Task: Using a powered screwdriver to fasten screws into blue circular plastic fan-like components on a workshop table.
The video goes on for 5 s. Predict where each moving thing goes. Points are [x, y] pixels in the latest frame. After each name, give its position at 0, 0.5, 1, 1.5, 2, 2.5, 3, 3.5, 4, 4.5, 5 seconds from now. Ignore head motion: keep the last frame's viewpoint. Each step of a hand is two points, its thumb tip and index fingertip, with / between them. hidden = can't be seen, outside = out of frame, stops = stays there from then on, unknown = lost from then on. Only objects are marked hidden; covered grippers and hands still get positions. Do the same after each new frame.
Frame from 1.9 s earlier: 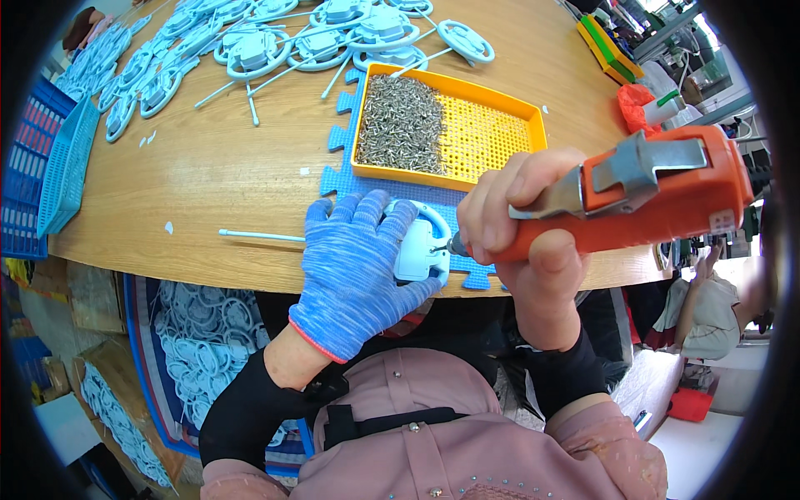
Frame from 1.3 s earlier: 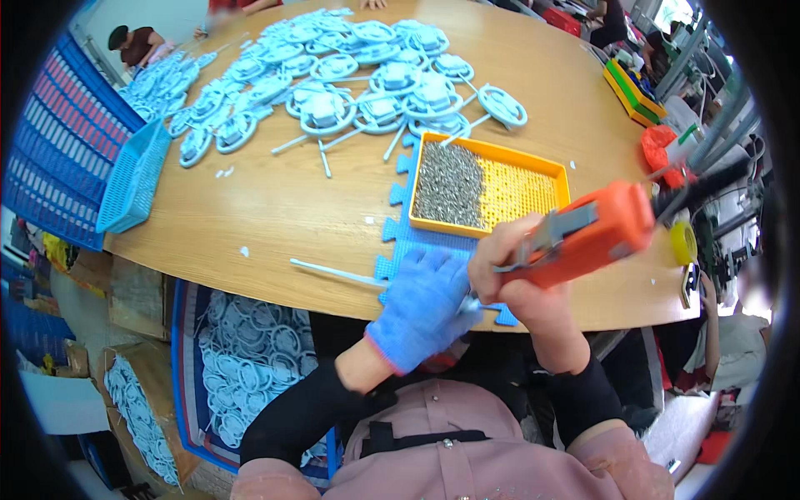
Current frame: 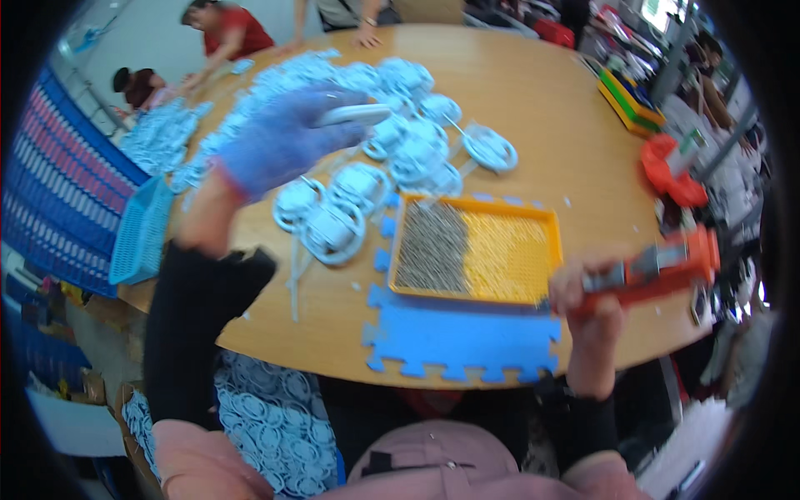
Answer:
orange powered screwdriver: [638, 275] [605, 213] [596, 213] [573, 299] [542, 262] [658, 272] [624, 232] [617, 231] [589, 307] [566, 301] [635, 245]
light blue plastic wheel with stem: [350, 115] [419, 337] [444, 337] [453, 336] [456, 343] [341, 393] hidden hidden hidden hidden hidden
light blue plastic wheel with stem: [332, 230] [332, 230] [332, 230] [332, 230] [332, 230] [332, 230] [339, 268] [435, 334] [454, 336] [457, 338] hidden
left hand: [366, 144]/[375, 121] [412, 316]/[402, 286] [433, 380]/[437, 321] [470, 356]/[450, 309] [474, 349]/[455, 310] [364, 392]/[351, 346] [347, 268]/[330, 224] [439, 378]/[425, 322] [464, 353]/[463, 295] [468, 349]/[464, 302] [333, 286]/[322, 241]
right hand: [605, 303]/[588, 255] [564, 216]/[562, 206] [562, 214]/[556, 207] [511, 338]/[507, 288] [445, 329]/[457, 298] [625, 279]/[611, 253] [584, 242]/[574, 226] [576, 241]/[567, 231] [535, 351]/[524, 285] [460, 351]/[478, 309] [626, 265]/[600, 238]

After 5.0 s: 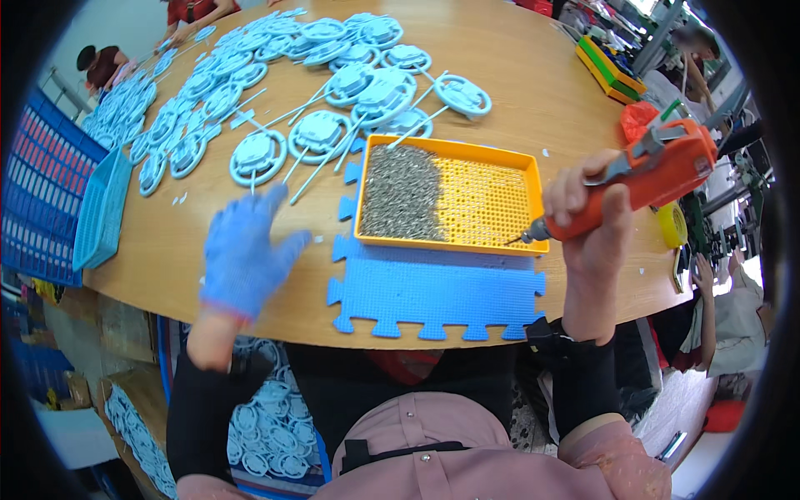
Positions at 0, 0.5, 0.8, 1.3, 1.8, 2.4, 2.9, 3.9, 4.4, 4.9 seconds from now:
orange powered screwdriver: [631, 179] [623, 174] [614, 173] [631, 182] [652, 223] [538, 239] [631, 218] [614, 183] [574, 231] [534, 209]
light blue plastic wheel with stem: [382, 96] [341, 130] [305, 223] [325, 213] [365, 257] [409, 301] [356, 358] hidden hidden hidden
light blue plastic wheel with stem: [319, 135] [299, 169] [260, 269] [252, 265] [252, 265] [252, 265] [252, 265] [287, 279] [410, 290] [411, 296]
left hand: [291, 240]/[277, 191] [259, 191]/[258, 183] [233, 311]/[231, 299] [343, 238]/[310, 186] [365, 285]/[336, 210] [419, 322]/[401, 255] [364, 371]/[349, 310] [295, 291]/[240, 239] [431, 313]/[397, 235] [427, 312]/[406, 244]
right hand: [624, 198]/[591, 172] [591, 181]/[571, 166] [578, 181]/[565, 171] [599, 185]/[586, 165] [679, 250]/[604, 183] [442, 301]/[442, 248] [605, 244]/[557, 203] [573, 189]/[563, 181] [520, 289]/[489, 210] [404, 273]/[427, 235]

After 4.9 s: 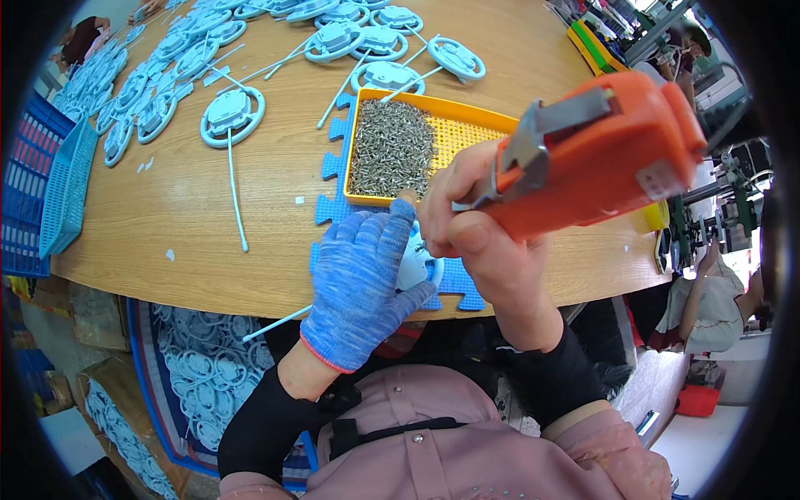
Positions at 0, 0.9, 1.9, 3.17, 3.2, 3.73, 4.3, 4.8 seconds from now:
orange powered screwdriver: [581, 162] [627, 148] [648, 174] [621, 164] [626, 165] [631, 151] [657, 199] [658, 183]
light blue plastic wheel with stem: [232, 115] [240, 110] [411, 262] hidden hidden hidden hidden hidden
light blue plastic wheel with stem: hidden hidden hidden hidden hidden hidden [187, 76] [373, 226]
light blue plastic wheel with stem: hidden hidden hidden hidden hidden [232, 31] [249, 59] [249, 59]
left hand: [425, 280]/[406, 204] [256, 127]/[231, 83] [426, 300]/[398, 209] [212, 83]/[201, 48] [213, 67]/[201, 35] [248, 55]/[243, 32] [175, 87]/[178, 70] [356, 224]/[383, 191]
right hand: [440, 225]/[454, 186] [598, 155]/[571, 135] [650, 195]/[588, 147] [602, 195]/[574, 160] [604, 192]/[579, 161] [640, 187]/[606, 151] [647, 218]/[619, 188] [649, 189]/[616, 152]

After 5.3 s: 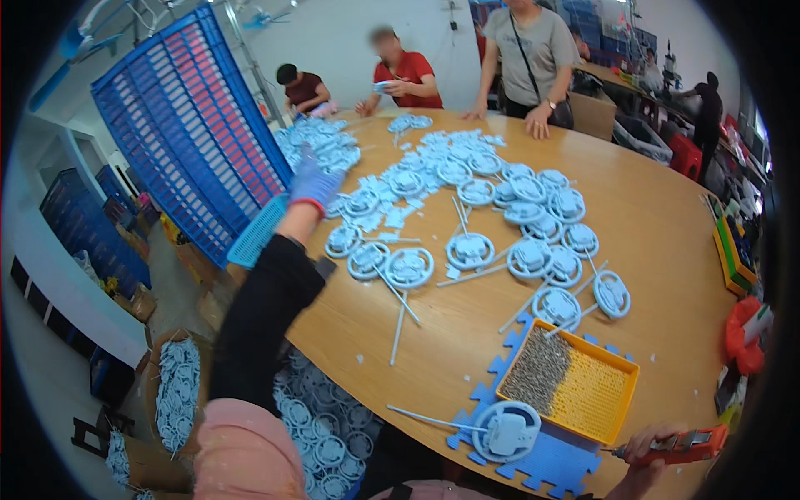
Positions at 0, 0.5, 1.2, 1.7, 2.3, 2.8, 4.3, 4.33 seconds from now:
orange powered screwdriver: [675, 447] [673, 452] [659, 434] [680, 375] [669, 366] [669, 405] [662, 380] [661, 381]
light blue plastic wheel with stem: [506, 430] [506, 430] [506, 430] [506, 430] [506, 430] [529, 442] hidden hidden
light blue plastic wheel with stem: [470, 250] [470, 250] [470, 250] [465, 236] [445, 371] [445, 371] [441, 377] [443, 378]
light blue plastic wheel with stem: [408, 266] [406, 241] hidden hidden hidden hidden hidden hidden
left hand: [346, 163]/[316, 146] [413, 249]/[408, 242] [433, 245]/[428, 210] [466, 250]/[475, 230] [474, 421]/[470, 372] [525, 464]/[531, 420] [437, 398]/[467, 359] [439, 399]/[468, 362]
right hand: [659, 461]/[664, 432] [650, 468]/[659, 435] [632, 453]/[638, 418] [655, 380]/[652, 362] [647, 363]/[645, 357] [661, 414]/[655, 381] [638, 380]/[635, 369] [638, 379]/[635, 369]

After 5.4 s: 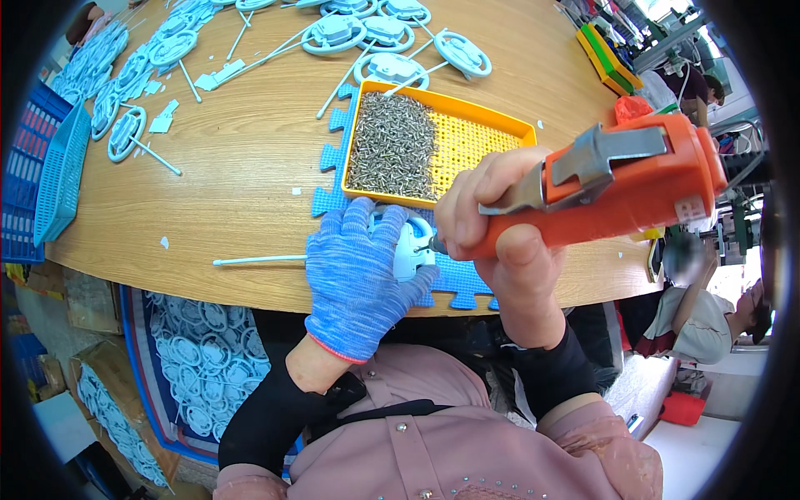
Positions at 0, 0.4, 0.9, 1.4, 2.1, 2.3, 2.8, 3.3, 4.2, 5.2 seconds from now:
orange powered screwdriver: [594, 187] [596, 190] [652, 150] [668, 145] [663, 161] [666, 161] [660, 160] [625, 116] [606, 116] [603, 210]
light blue plastic wheel with stem: [461, 52] [461, 52] [461, 52] [461, 52] [461, 52] [471, 55] [326, 1] [426, 246] [442, 251] [427, 265]
light blue plastic wheel with stem: hidden hidden hidden hidden [227, 157] [227, 157] [227, 157] [227, 157] [235, 189] [290, 215]
left hand: [428, 267]/[406, 219] [425, 251]/[399, 207] [300, 97]/[291, 39] outside [443, 50]/[445, 8] [465, 87]/[473, 43] [337, 23]/[338, 7] [391, 257]/[369, 200] [241, 204]/[223, 151] [451, 281]/[426, 217]
right hand: [524, 252]/[488, 186] [456, 257]/[455, 191] [634, 166]/[596, 131] [654, 160]/[624, 140] [648, 184]/[619, 140] [649, 184]/[622, 139] [643, 176]/[614, 131] [596, 109]/[578, 98] [576, 104]/[564, 102] [566, 245]/[544, 195]

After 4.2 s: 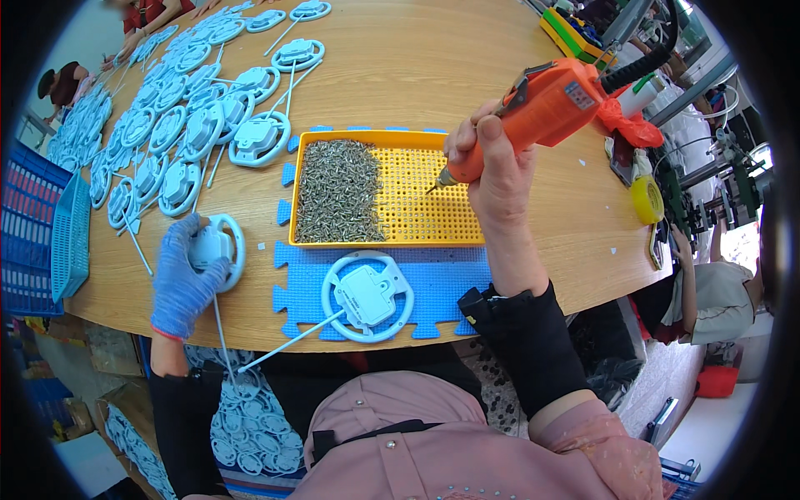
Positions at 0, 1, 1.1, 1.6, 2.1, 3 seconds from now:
orange powered screwdriver: [528, 119] [502, 238] [488, 236] [547, 171] [552, 149] [576, 201]
light blue plastic wheel with stem: [368, 295] [365, 306] [359, 310] [354, 323] hidden hidden
light blue plastic wheel with stem: [215, 252] [257, 272] [257, 272] [257, 272] [257, 272] [383, 293]
left hand: [221, 265]/[200, 222] [401, 315]/[369, 260] [393, 315]/[359, 265] [383, 326]/[351, 304] [297, 403]/[268, 364] [398, 313]/[377, 262]
right hand: [484, 118]/[479, 117] [447, 287]/[444, 231] [426, 294]/[428, 240] [487, 243]/[452, 187] [494, 169]/[480, 151] [559, 244]/[497, 179]

